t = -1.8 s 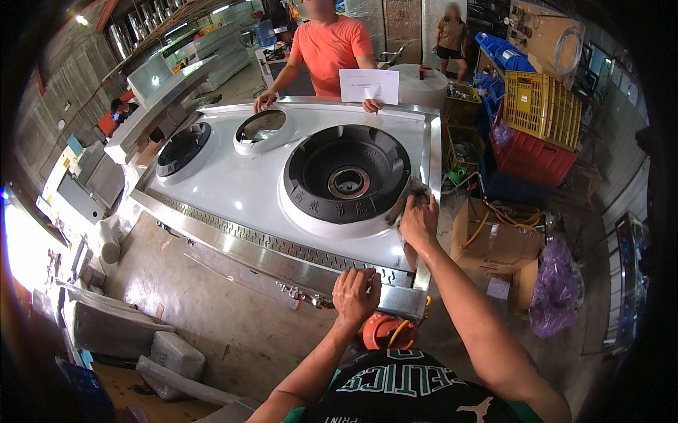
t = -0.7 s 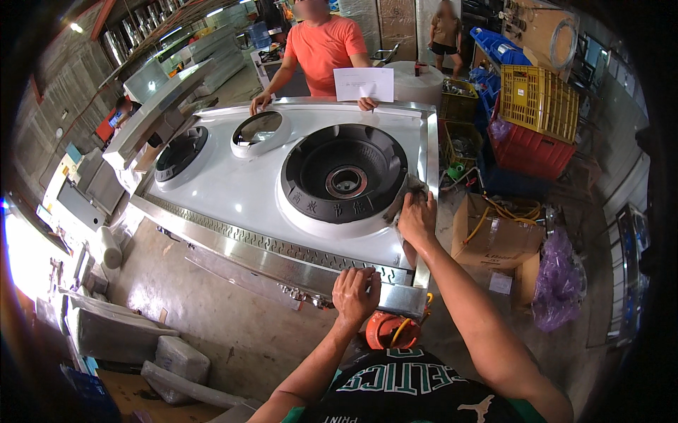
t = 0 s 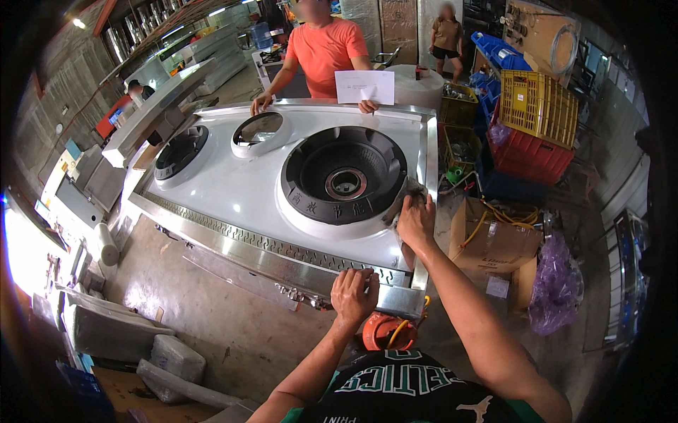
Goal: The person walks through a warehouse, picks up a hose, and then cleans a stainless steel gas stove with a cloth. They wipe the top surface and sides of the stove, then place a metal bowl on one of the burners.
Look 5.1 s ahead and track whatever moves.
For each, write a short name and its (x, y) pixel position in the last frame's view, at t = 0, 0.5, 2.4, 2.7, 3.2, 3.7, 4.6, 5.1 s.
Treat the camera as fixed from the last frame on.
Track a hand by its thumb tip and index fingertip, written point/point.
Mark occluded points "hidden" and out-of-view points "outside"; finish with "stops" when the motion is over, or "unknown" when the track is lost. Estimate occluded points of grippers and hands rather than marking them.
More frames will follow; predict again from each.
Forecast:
left hand: (374, 275)/(370, 273) (374, 275)/(370, 273) (374, 277)/(370, 276) (363, 289)/(354, 279) (364, 295)/(354, 287) (366, 297)/(355, 287) (384, 269)/(375, 256) (387, 270)/(377, 257)

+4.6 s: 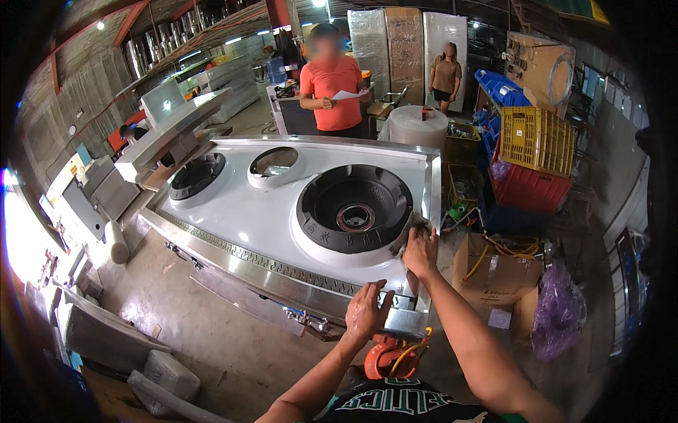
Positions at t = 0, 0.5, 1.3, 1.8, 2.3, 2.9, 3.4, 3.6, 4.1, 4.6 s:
gray cleaning cloth: (414, 231) (415, 228) (410, 243) (407, 250) (408, 182) (389, 172) (406, 199) (410, 207) (384, 170) (303, 161)
left hand: (391, 293)/(383, 281) (394, 295)/(384, 283) (394, 295)/(385, 286) (395, 299)/(387, 288) (386, 299)/(379, 291) (382, 306)/(370, 297) (389, 297)/(383, 295) (424, 302)/(421, 299) (403, 308)/(394, 311) (390, 321)/(384, 330)
right hand: (411, 242)/(416, 230) (413, 243)/(416, 230) (410, 256)/(412, 254) (414, 253)/(416, 241) (413, 192)/(409, 183) (381, 172)/(379, 161) (406, 215)/(405, 209) (414, 222)/(409, 219) (376, 182)/(364, 175) (299, 162)/(294, 153)

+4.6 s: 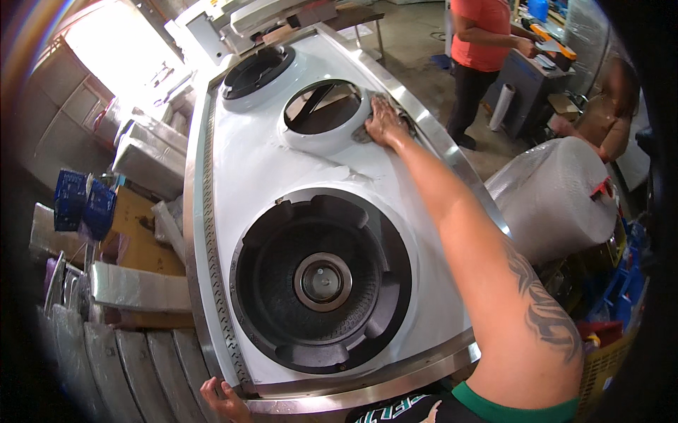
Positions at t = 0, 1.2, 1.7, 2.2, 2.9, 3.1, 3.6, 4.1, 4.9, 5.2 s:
gray cleaning cloth: (379, 118) (348, 160) (268, 145) (421, 175) (548, 310) (496, 290) (397, 106) (434, 162) (309, 389) (460, 311)
left hand: (221, 382)/(215, 379) (222, 381)/(219, 381) (220, 386)/(219, 385) (218, 380)/(218, 381) (218, 371)/(215, 371) (216, 373)/(214, 372) (215, 384)/(210, 383) (208, 379)/(199, 377) (253, 398)/(235, 393) (275, 411)/(258, 407)
right hand: (368, 118)/(377, 99) (348, 183)/(328, 174) (253, 164)/(253, 143) (411, 193)/(401, 169) (563, 282)/(559, 270) (496, 266)/(509, 232) (391, 97)/(394, 78) (433, 155)/(415, 141) (316, 390)/(318, 369) (449, 303)/(464, 271)

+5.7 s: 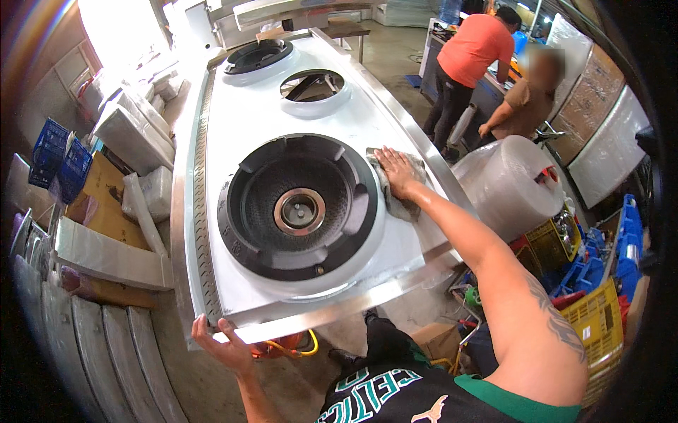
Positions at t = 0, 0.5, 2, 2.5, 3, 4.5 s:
gray cleaning cloth: (398, 182) (354, 130) (292, 309) (328, 297) (366, 281) (213, 203)
left hand: (220, 325)/(205, 320) (213, 324)/(198, 320) (248, 383)/(237, 380) (250, 370)/(239, 365) (273, 355)/(260, 352) (204, 397)/(205, 398)
right hand: (381, 171)/(376, 151) (346, 124)/(348, 113) (300, 324)/(291, 308) (335, 309)/(331, 299) (374, 309)/(366, 282) (204, 216)/(206, 185)

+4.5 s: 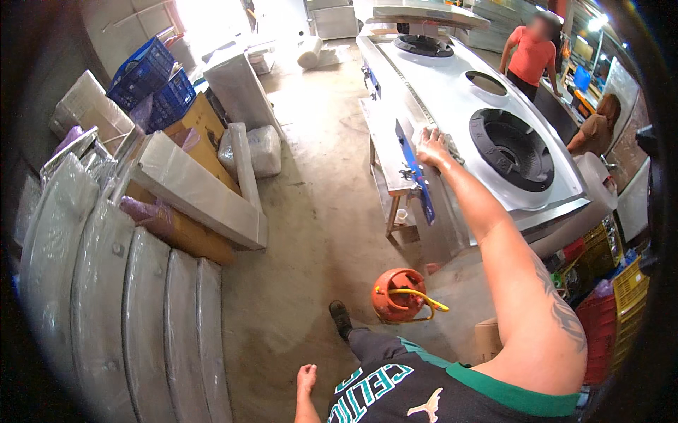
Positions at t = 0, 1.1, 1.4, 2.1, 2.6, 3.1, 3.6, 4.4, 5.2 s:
gray cleaning cloth: (432, 142) (400, 85) (390, 72) (370, 48) (383, 58) (425, 95) (507, 135) (471, 78) (481, 81)
left hand: (313, 365)/(310, 367) (270, 206)/(268, 212) (285, 160)/(282, 165) (297, 131)/(294, 135) (324, 100)/(323, 104) (356, 54)/(358, 54) (372, 43)/(373, 42) stops
right hand: (419, 151)/(425, 127) (392, 95)/(397, 76) (383, 79)/(388, 62) (358, 46)/(361, 41) (372, 59)/(379, 55) (433, 82)/(441, 98) (502, 129)/(514, 135) (463, 78)/(472, 77) (475, 82)/(484, 82)

